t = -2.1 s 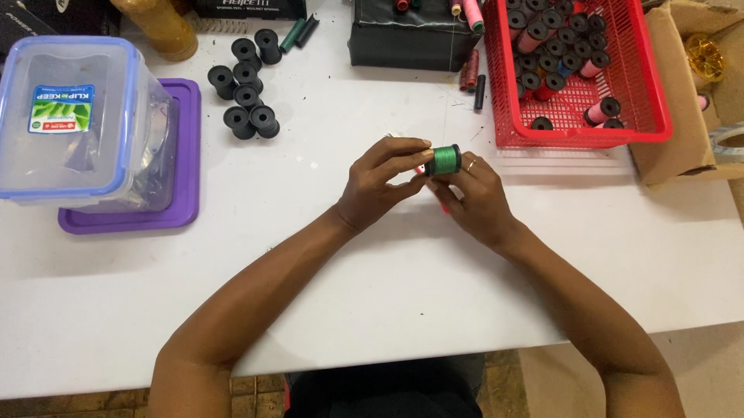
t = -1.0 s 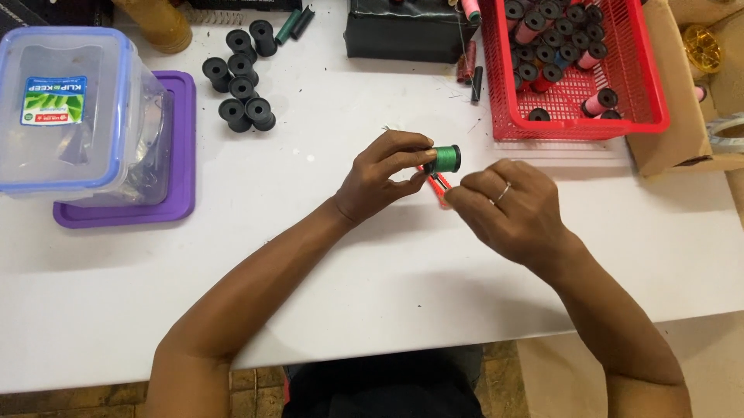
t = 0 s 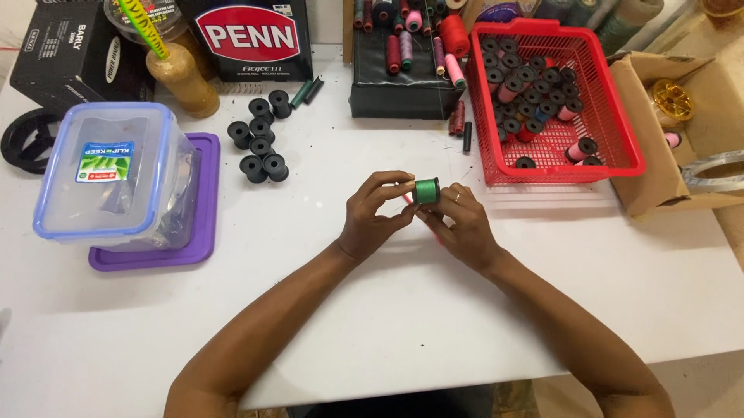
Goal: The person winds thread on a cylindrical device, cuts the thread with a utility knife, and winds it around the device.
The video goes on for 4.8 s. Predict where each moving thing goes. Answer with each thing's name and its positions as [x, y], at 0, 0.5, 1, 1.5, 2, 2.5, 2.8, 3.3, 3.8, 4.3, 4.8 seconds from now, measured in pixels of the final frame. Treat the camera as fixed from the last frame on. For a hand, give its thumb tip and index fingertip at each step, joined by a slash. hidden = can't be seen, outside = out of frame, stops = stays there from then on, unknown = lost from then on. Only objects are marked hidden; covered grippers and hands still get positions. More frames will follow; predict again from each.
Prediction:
black spool with green thread: [427, 192] [430, 199] [431, 209] [422, 197] [430, 210] [426, 204] [416, 190] [417, 191] [420, 196] [415, 194] [410, 183]
left hand: [418, 204]/[416, 184] [419, 211]/[421, 193] [419, 217]/[424, 206] [414, 212]/[411, 193] [421, 217]/[425, 201] [417, 215]/[416, 190] [409, 201]/[402, 176] [412, 200]/[407, 175] [412, 204]/[409, 181] [409, 200]/[405, 184] [403, 186]/[394, 178]
right hand: [419, 210]/[420, 212] [431, 223]/[430, 225] [426, 177]/[431, 175] [416, 219]/[417, 217] [432, 197]/[435, 196] [419, 190]/[416, 190] [414, 205]/[411, 202] [429, 184]/[430, 187] [428, 172]/[431, 179] [419, 191]/[418, 189] [410, 206]/[412, 209]

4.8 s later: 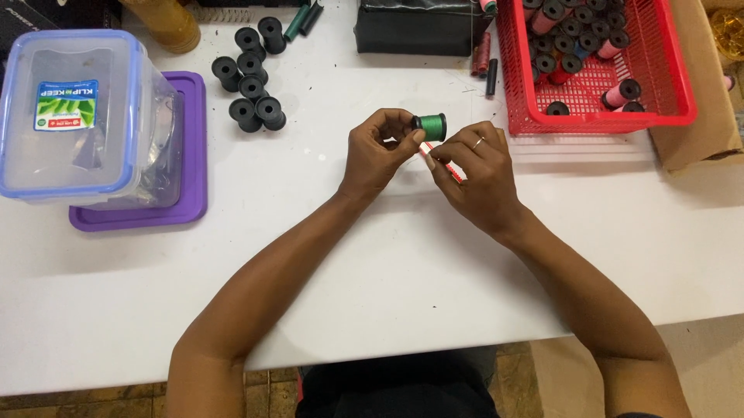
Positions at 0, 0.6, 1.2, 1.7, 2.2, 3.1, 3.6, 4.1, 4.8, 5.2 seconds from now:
black spool with green thread: [430, 128] [437, 146] [445, 144] [442, 144] [446, 145] [445, 149] [430, 126] [435, 139] [427, 129] [433, 137]
left hand: [421, 131]/[411, 121] [434, 143]/[425, 134] [440, 154]/[437, 119] [440, 155]/[441, 123] [437, 156]/[441, 125] [440, 162]/[439, 130] [428, 141]/[420, 111] [429, 149]/[429, 131] [424, 138]/[417, 117] [432, 148]/[423, 124]
right hand: [430, 154]/[432, 157] [453, 135]/[451, 138] [461, 127]/[454, 132] [454, 142]/[459, 141] [456, 116]/[465, 117] [446, 120]/[449, 123] [426, 167]/[428, 164] [446, 100]/[454, 106] [443, 169]/[444, 169] [449, 114]/[453, 118]

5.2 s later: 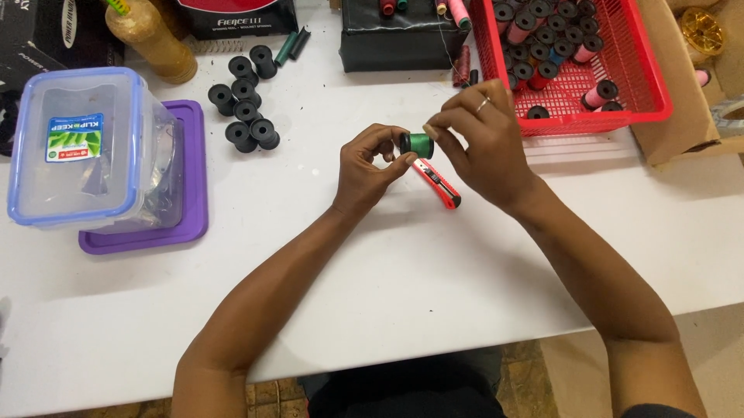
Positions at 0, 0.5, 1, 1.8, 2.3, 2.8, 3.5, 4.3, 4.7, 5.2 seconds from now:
black spool with green thread: [417, 145] [414, 143] [428, 151] [410, 156] [400, 131] [398, 124] [395, 123] [394, 128] [382, 117] [399, 115]
red utility knife: [432, 180] [432, 180] [432, 180] [432, 180] [434, 135] [466, 125] [455, 131] [447, 134] [445, 158] [446, 151]
left hand: [416, 155]/[407, 133] [413, 153]/[405, 132] [426, 163]/[418, 137] [418, 168]/[425, 135] [408, 149]/[391, 115] [408, 141]/[397, 124] [406, 139]/[395, 125] [408, 141]/[396, 127] [395, 135]/[370, 112] [406, 138]/[382, 117]
right hand: [428, 122]/[432, 126] [424, 144]/[424, 145] [442, 157]/[444, 160] [441, 143]/[439, 129] [429, 156]/[428, 131] [451, 123]/[450, 156] [416, 129]/[422, 148] [421, 140]/[435, 148] [417, 145]/[431, 152] [400, 157]/[417, 157]

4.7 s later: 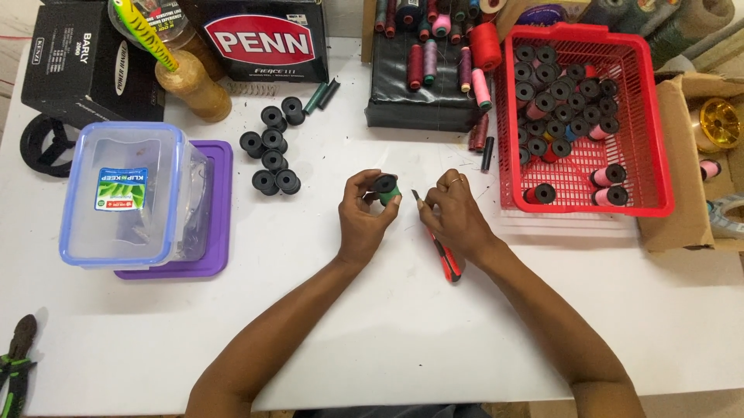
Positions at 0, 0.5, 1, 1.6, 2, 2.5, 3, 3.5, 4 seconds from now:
black spool with green thread: [387, 189] [401, 192] [416, 203] [621, 141] [596, 170] [590, 177] stops
empty black spool: [293, 110] [293, 110] [293, 110] [293, 110] [293, 110] [293, 110] [333, 124] [389, 143] [426, 180]
left hand: [399, 197]/[378, 173] [409, 203]/[389, 183] [419, 213]/[404, 190] [424, 214]/[423, 205] [423, 212]/[423, 212] [356, 150]/[351, 143] [272, 112]/[285, 103] [393, 164]/[381, 127] [424, 193]/[420, 163]
right hand: [420, 203]/[432, 211] [403, 210]/[420, 210] [421, 218]/[425, 183] [612, 157]/[627, 130] [587, 182]/[601, 161] [583, 169]/[609, 129] [519, 234]/[524, 177] [468, 212]/[463, 171] [440, 176]/[427, 164]

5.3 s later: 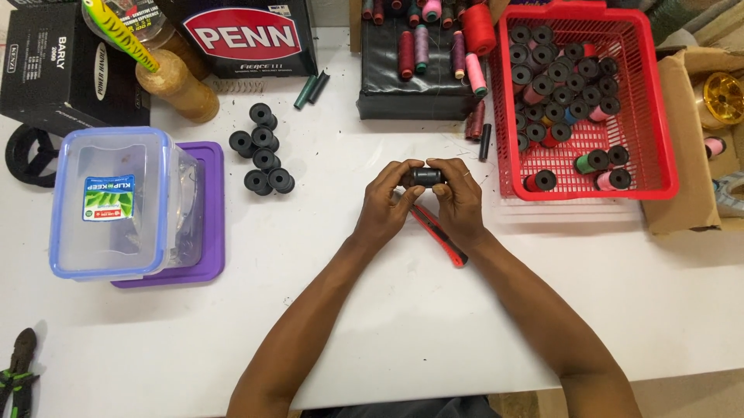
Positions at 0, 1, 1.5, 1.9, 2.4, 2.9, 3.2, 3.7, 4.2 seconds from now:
empty black spool: [424, 176] [401, 160] [402, 161] [394, 160] [425, 176] [392, 142] [385, 135] [384, 137] [408, 150]
left hand: [422, 186]/[421, 161] [395, 160]/[400, 150] [391, 161]/[405, 151] [383, 160]/[398, 150] [421, 173]/[429, 160] [374, 138]/[393, 150] [363, 127]/[389, 135] [360, 136]/[393, 131] [398, 147]/[416, 138]
right hand: [436, 187]/[427, 159] [448, 148]/[454, 134] [434, 148]/[437, 152] [428, 130]/[431, 130] [419, 189]/[427, 196] [455, 223]/[448, 223] [443, 216]/[442, 203] [410, 196]/[407, 195] [453, 185]/[451, 191]

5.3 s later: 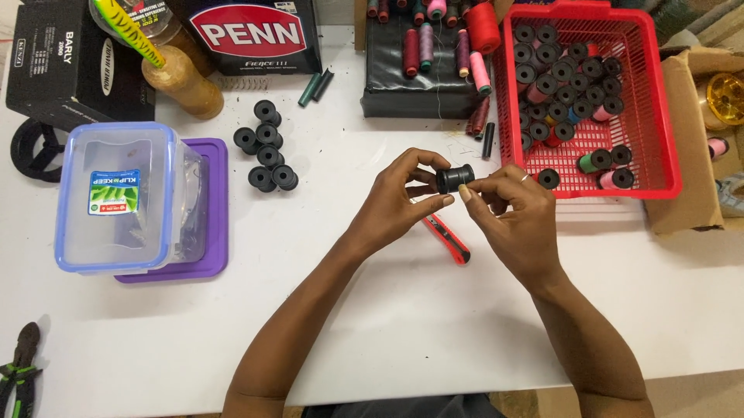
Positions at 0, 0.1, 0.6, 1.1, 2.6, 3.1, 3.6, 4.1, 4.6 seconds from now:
empty black spool: [455, 179] [455, 178] [457, 182] [459, 187] [465, 192] [463, 194] stops
left hand: [450, 200]/[448, 164] [449, 201]/[447, 164] [450, 205]/[460, 153] [450, 207]/[469, 159] [461, 214]/[466, 173] [466, 217]/[464, 180] [472, 222]/[465, 160] [460, 218]/[466, 176] [459, 215]/[466, 173]
right hand: [463, 190]/[467, 188] [460, 193]/[463, 192] [465, 200]/[467, 198] [468, 201]/[471, 201] [463, 210]/[463, 177] [461, 207]/[465, 171] [464, 216]/[468, 169] stops

